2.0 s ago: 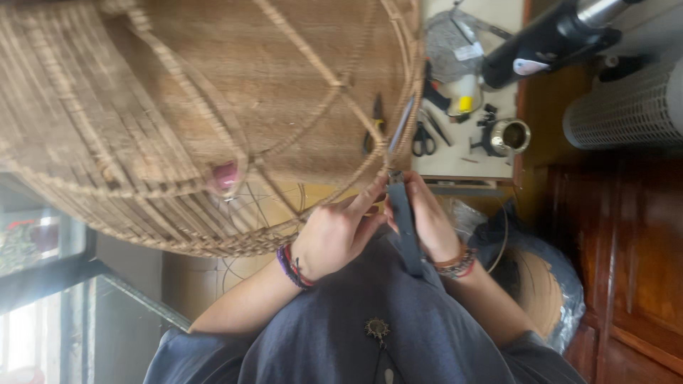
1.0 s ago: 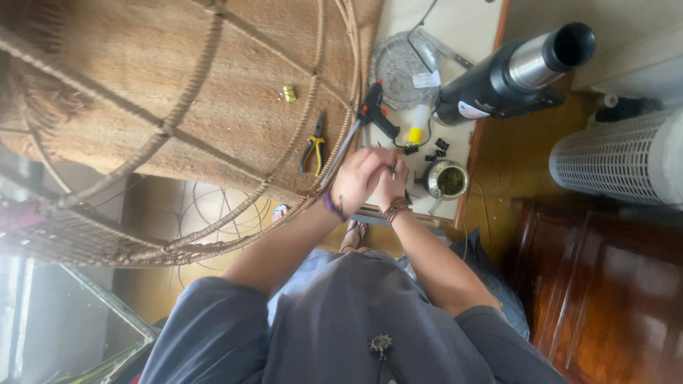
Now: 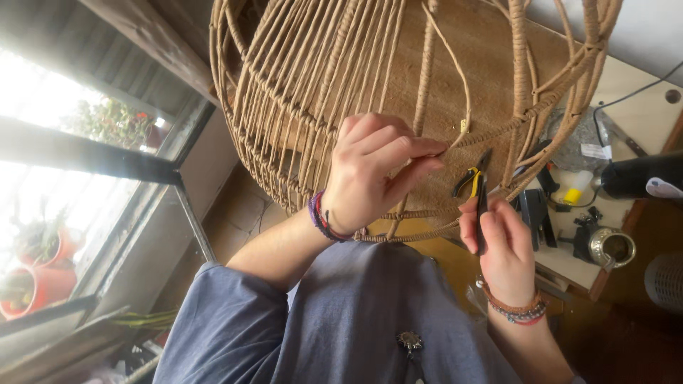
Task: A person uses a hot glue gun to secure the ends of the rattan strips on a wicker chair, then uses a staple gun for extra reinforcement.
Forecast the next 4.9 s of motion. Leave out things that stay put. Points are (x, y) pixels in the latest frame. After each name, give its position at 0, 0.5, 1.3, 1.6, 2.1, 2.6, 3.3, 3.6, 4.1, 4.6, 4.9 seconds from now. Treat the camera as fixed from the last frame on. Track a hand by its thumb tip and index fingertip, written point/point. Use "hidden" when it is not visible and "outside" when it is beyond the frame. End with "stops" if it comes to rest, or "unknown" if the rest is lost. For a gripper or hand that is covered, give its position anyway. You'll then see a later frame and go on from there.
black tweezers: (480, 213) (491, 202) (476, 175) (484, 190) (482, 187) (483, 187) (489, 199) (477, 189) (477, 186) (488, 197) (475, 173)
long tan wicker strand: (465, 85) (482, 82) (489, 87) (490, 86) (488, 86) (491, 85) (493, 81) (500, 81) (502, 84) (496, 79) (494, 78)
left hand: (445, 163)/(439, 146) (437, 146)/(442, 138) (444, 148)/(456, 138) (443, 146)/(453, 139) (441, 146)/(445, 145) (443, 145)/(445, 145) (438, 144)/(450, 133) (435, 140)/(449, 127) (435, 144)/(448, 129) (433, 149)/(441, 142) (430, 145)/(436, 144)
right hand: (485, 212)/(467, 210) (487, 201)/(499, 182) (493, 191)/(495, 183) (484, 194)/(491, 175) (480, 193)/(489, 175) (480, 191)/(489, 175) (495, 201)/(501, 197) (486, 195)/(492, 191) (485, 191)/(490, 187) (486, 194)/(493, 180) (492, 191)/(486, 180)

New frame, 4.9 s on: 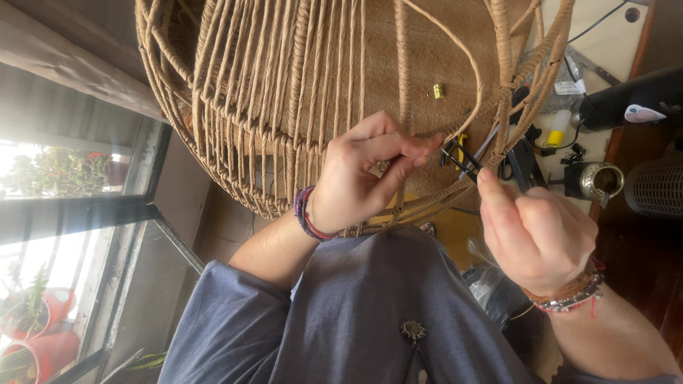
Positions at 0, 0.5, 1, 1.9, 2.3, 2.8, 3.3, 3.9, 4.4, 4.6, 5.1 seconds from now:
dark grey staple gun: (523, 163) (523, 163) (523, 163) (523, 163) (523, 163) (523, 163) (523, 163) (523, 163) (516, 156) (534, 169) (536, 182)
black tweezers: (471, 169) (469, 165) (469, 163) (478, 170) (478, 175) (506, 197) (572, 201) hidden hidden hidden hidden
long tan wicker strand: (475, 68) (474, 70) (473, 69) (478, 62) (483, 58) (462, 68) (462, 68) hidden hidden hidden (441, 60)
left hand: (421, 155)/(427, 152) (427, 155)/(432, 152) (426, 154)/(436, 146) (427, 183)/(407, 164) (442, 126)/(435, 129) (427, 197)/(454, 180) (547, 220)/(530, 219) (511, 179)/(516, 156) (540, 176)/(547, 161) (564, 183)/(564, 175) (428, 162)/(418, 146)
right hand: (493, 184)/(484, 174) (486, 188)/(485, 172) (490, 184)/(483, 170) (491, 182)/(490, 174) (494, 191)/(496, 187) (502, 201)/(511, 187) (577, 216)/(588, 204) (535, 197)/(548, 183) (506, 179)/(530, 162) (540, 172)/(526, 180) (503, 215)/(496, 171)

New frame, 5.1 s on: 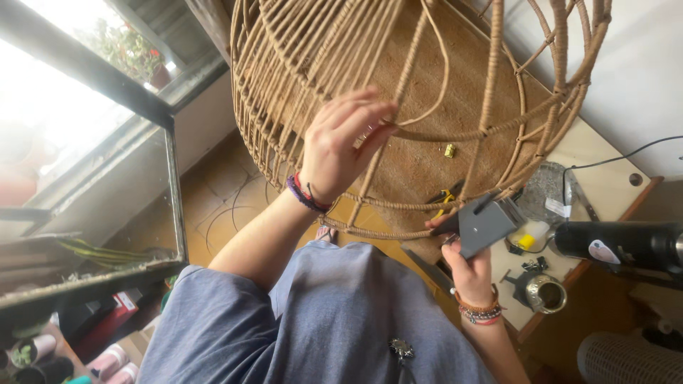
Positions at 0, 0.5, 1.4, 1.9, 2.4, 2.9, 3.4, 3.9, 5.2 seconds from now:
dark grey staple gun: (482, 226) (433, 180) (432, 188) (440, 199) (443, 201) (463, 223) (476, 238) (460, 271) (494, 245)
yellow and black pliers: (446, 198) (446, 198) (446, 198) (446, 198) (446, 198) (446, 198) (446, 198) (446, 198) (487, 200)
long tan wicker strand: (445, 64) (456, 60) (457, 52) (458, 51) (462, 56) (457, 66) (462, 90) hidden hidden
left hand: (396, 126)/(394, 105) (368, 104)/(370, 105) (344, 85)/(363, 91) (340, 87)/(365, 91) (346, 87)/(367, 90) (363, 107)/(361, 108) (383, 131)/(390, 99) (522, 246)/(545, 229) (485, 214)/(498, 197)
right hand: (444, 243)/(456, 204) (408, 172)/(436, 160) (392, 161)/(423, 147) (400, 162)/(426, 153) (388, 165)/(426, 150) (407, 187)/(443, 176) (429, 212)/(449, 206) (460, 263)/(472, 246) (487, 267)/(509, 247)

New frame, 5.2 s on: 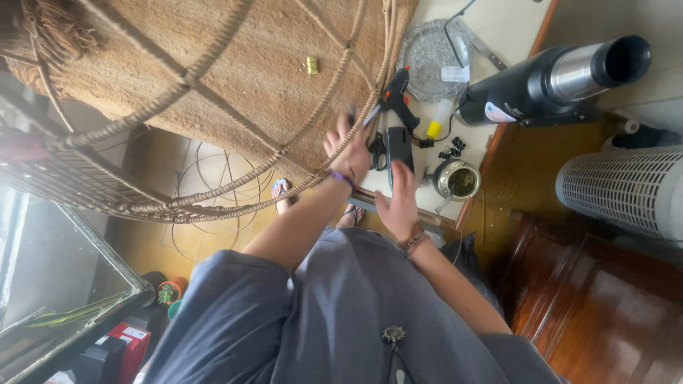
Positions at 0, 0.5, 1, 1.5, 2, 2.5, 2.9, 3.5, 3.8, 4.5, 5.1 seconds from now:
yellow and black pliers: (351, 117) (319, 169) (190, 195) (158, 203) (171, 204) (173, 200) (156, 195) (391, 196) (419, 203) (447, 201) (454, 200)
long tan wicker strand: hidden (33, 51) (72, 50) (18, 71) (55, 68) (79, 70) (100, 78) hidden hidden hidden hidden
left hand: (357, 133)/(359, 109) (310, 219)/(305, 184) outside outside outside outside outside (380, 184)/(390, 180) (420, 152)/(420, 152) (424, 141)/(422, 142) (430, 149)/(432, 147)
right hand: (379, 189)/(392, 160) (303, 221)/(309, 182) (191, 193)/(174, 187) (161, 195)/(140, 165) (177, 205)/(161, 174) (181, 208)/(165, 190) (177, 208)/(149, 167) (377, 214)/(381, 212) (409, 220)/(414, 215) (441, 218)/(454, 187) (450, 220)/(458, 192)

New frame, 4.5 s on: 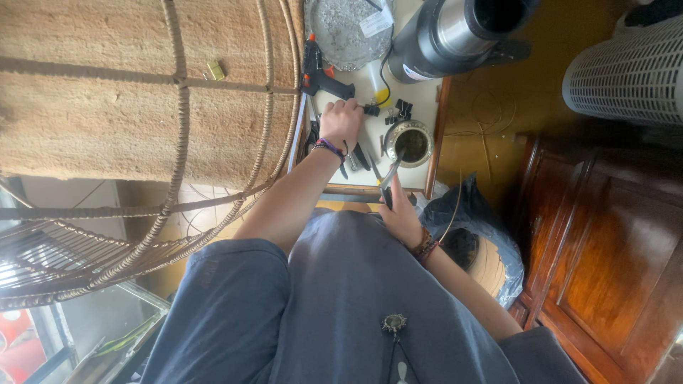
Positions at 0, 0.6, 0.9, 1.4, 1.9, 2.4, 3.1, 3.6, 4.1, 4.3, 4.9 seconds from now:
dark grey staple gun: (355, 155) (355, 155) (355, 155) (355, 155) (355, 155) (299, 141) (227, 128) (238, 133) stops
yellow and black pliers: (383, 187) (398, 177) (402, 173) (387, 159) (387, 161) (383, 163) (276, 128) (272, 119) stops
small brown paper strip: hidden (371, 136) (356, 136) (326, 137) (346, 155) (303, 160) hidden hidden hidden hidden hidden
left hand: (358, 116)/(356, 118) (362, 126)/(363, 123) (378, 138)/(373, 127) (327, 136)/(323, 135) (346, 159)/(342, 156) (303, 164)/(302, 161) (253, 140)/(245, 139) (344, 167)/(344, 168) (374, 166)/(379, 159) (371, 170)/(375, 164) (361, 163)/(360, 161)
right hand: (381, 207)/(391, 166) (399, 200)/(404, 165) (403, 193)/(409, 163) (392, 183)/(394, 153) (358, 180)/(354, 149) (386, 185)/(391, 156) (272, 147)/(280, 114) (360, 183)/(354, 176) (416, 161)/(444, 126) (444, 142)/(452, 119) (442, 101)/(443, 103)

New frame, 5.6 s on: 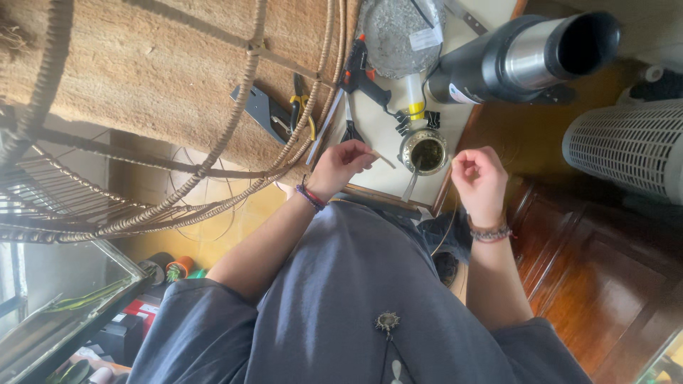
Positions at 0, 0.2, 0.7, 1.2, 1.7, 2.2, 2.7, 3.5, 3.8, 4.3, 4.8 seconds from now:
black and orange hot glue gun: (361, 74) (361, 74) (361, 74) (355, 64) (396, 45) (381, 49) (357, 201) (360, 202) (362, 200) (364, 197) (377, 191)
small brown paper strip: (372, 153) (369, 151) (322, 134) (314, 133) (304, 132) (294, 135) (237, 176) (250, 178) stops
left hand: (374, 158)/(374, 154) (368, 154)/(369, 151) (315, 128)/(326, 130) (311, 135)/(317, 132) (296, 130)/(306, 130) (288, 136)/(294, 145) (228, 181)/(231, 189) (247, 187)/(246, 189) (252, 183)/(248, 189) (253, 183)/(252, 188) (245, 183)/(252, 186)
right hand: (458, 162)/(459, 162) (412, 167)/(414, 168) (324, 182)/(312, 188) (359, 96)/(370, 68) (388, 60)/(400, 51) (384, 76)/(381, 65) (331, 234)/(365, 215) (336, 229)/(373, 210) (339, 223)/(376, 206) (342, 222)/(379, 203) (353, 211)/(391, 192)

